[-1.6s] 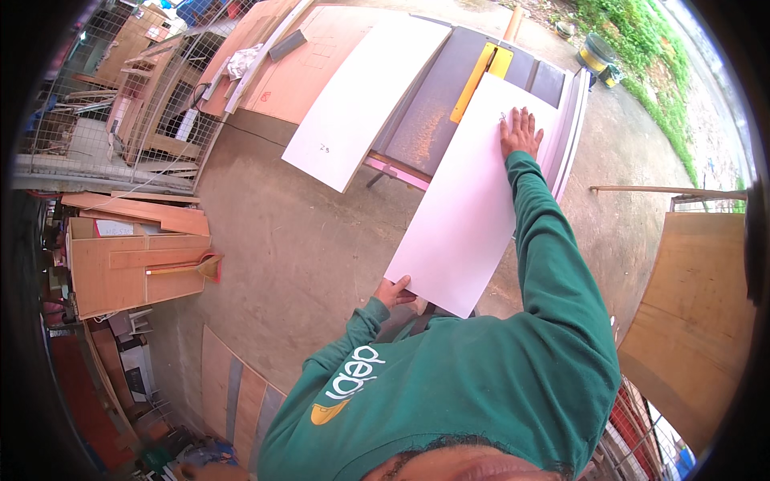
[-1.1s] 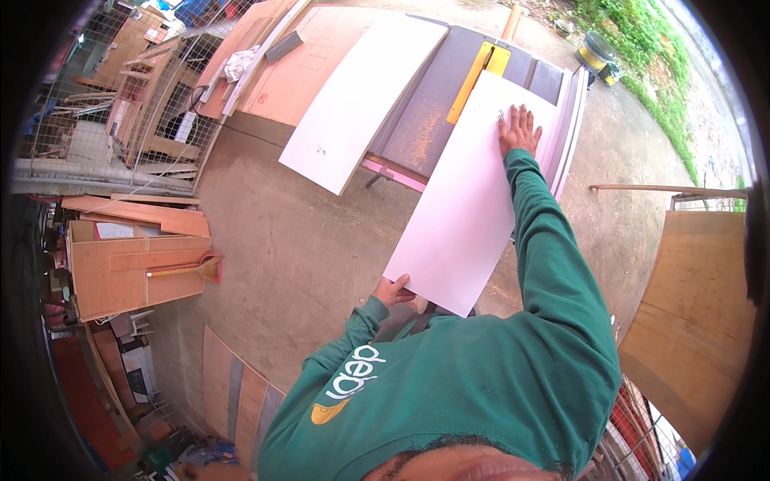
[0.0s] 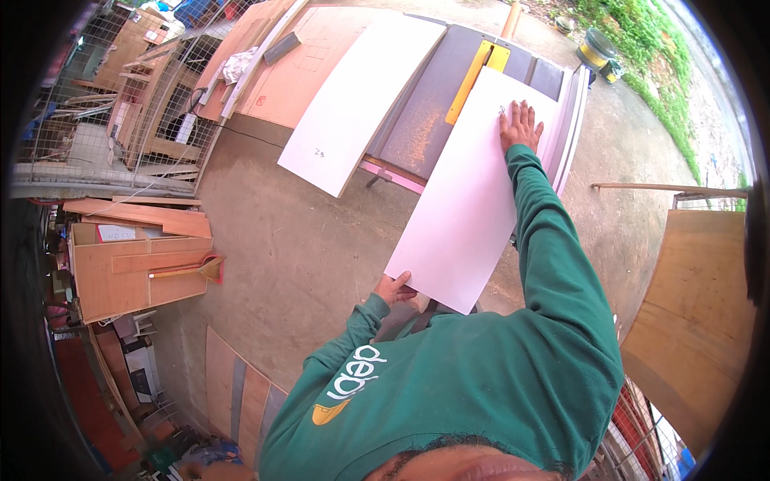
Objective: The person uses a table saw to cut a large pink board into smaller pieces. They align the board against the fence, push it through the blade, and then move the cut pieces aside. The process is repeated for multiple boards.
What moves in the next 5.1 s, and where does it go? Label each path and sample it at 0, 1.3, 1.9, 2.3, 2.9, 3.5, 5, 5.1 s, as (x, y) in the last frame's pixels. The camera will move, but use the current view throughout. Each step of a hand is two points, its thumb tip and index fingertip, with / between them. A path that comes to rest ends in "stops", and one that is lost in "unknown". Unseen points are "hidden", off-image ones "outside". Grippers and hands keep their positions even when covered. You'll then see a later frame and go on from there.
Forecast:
large pale pink board: (469, 191) (472, 188) (472, 186) (473, 184) (473, 182) (475, 181) stops
left hand: (408, 272)/(407, 269) (411, 268)/(408, 264) (411, 264)/(411, 262) (413, 263)/(411, 261) (414, 261)/(413, 259) (415, 259)/(412, 255) stops

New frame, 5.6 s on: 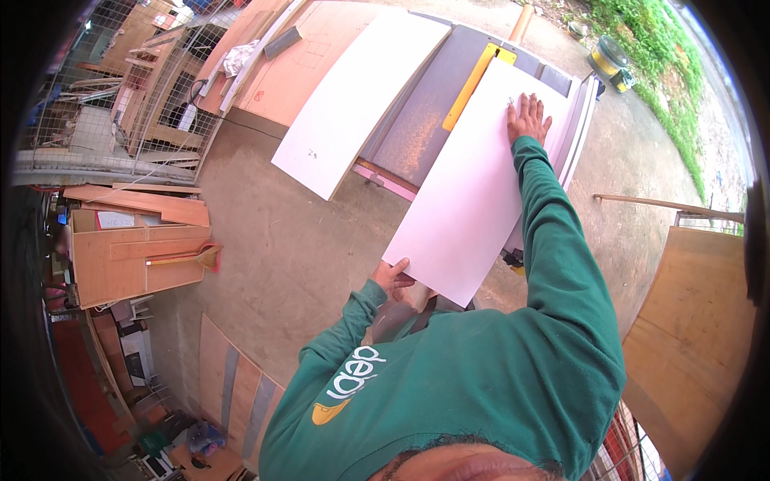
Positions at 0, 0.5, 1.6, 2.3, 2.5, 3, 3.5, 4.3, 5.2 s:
large pale pink board: (474, 182) (471, 179) (484, 171) (485, 165) (486, 165) (486, 164) (486, 162) (488, 157) (489, 149)
left hand: (407, 259)/(406, 255) (407, 257)/(407, 255) (395, 252)/(394, 264) (400, 249)/(398, 258) (401, 247)/(399, 258) (401, 245)/(400, 256) (403, 244)/(400, 254) (404, 240)/(402, 251) (409, 234)/(407, 243)

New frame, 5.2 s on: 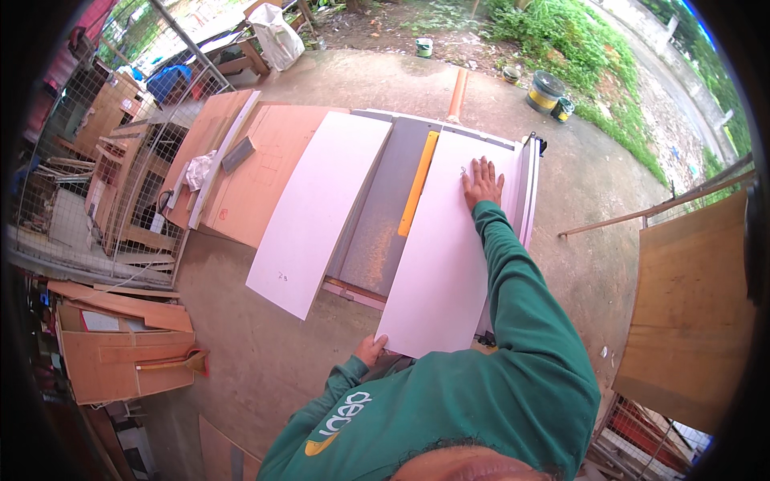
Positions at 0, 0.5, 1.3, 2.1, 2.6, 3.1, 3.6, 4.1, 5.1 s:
large pale pink board: (446, 240) (447, 237) (449, 231) (450, 228) (449, 226) stops
left hand: (386, 335)/(386, 342) (387, 332)/(387, 339) (390, 327)/(391, 334) (391, 323)/(391, 330) (390, 322)/(389, 328) (392, 319)/(392, 325) stops

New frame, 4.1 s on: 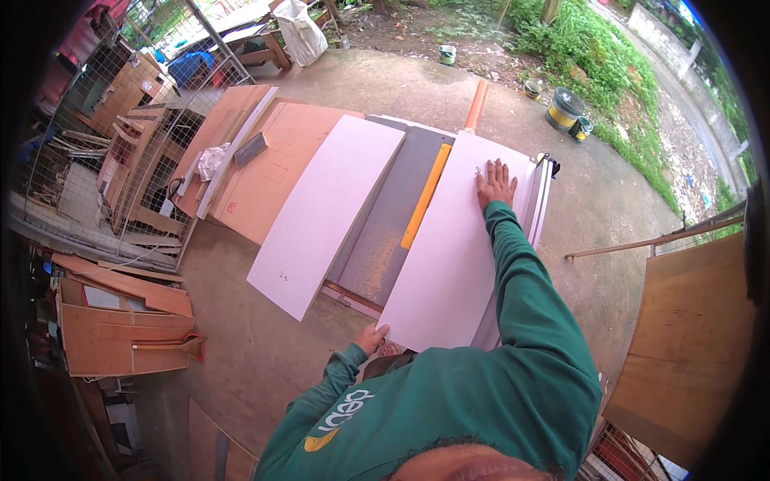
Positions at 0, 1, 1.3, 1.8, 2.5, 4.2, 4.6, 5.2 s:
left hand: (388, 325)/(385, 333) (387, 324)/(389, 332) (401, 336)/(412, 352) (406, 335)/(407, 353) (408, 335)/(409, 354) (412, 329)/(412, 349) stops

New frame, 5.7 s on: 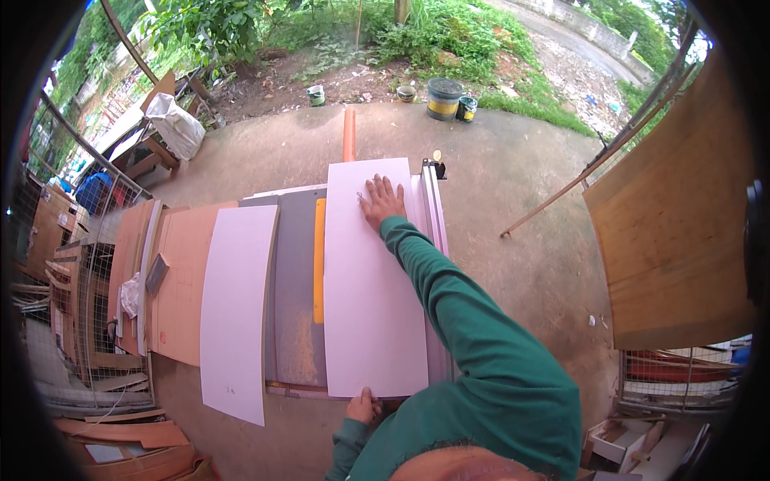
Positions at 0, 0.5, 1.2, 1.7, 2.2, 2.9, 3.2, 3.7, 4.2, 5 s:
left hand: (365, 387)/(376, 404) (365, 385)/(376, 401) (371, 387)/(375, 397) (366, 382)/(377, 399) (359, 381)/(370, 399) (363, 376)/(373, 394) (365, 375)/(378, 391) (372, 376)/(381, 389) (376, 377)/(381, 385) (377, 372)/(381, 380)

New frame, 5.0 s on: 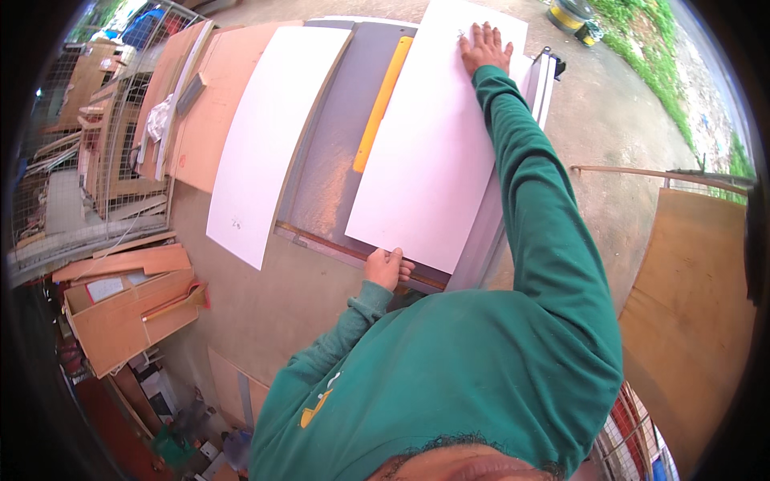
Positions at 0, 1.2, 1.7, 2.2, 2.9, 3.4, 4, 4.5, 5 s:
large pale pink board: (437, 133) (442, 116) stops
left hand: (399, 247)/(400, 257) (401, 241)/(401, 253) (404, 241)/(403, 252) (406, 236)/(405, 250) (407, 234)/(405, 247) (407, 233)/(407, 245) stops

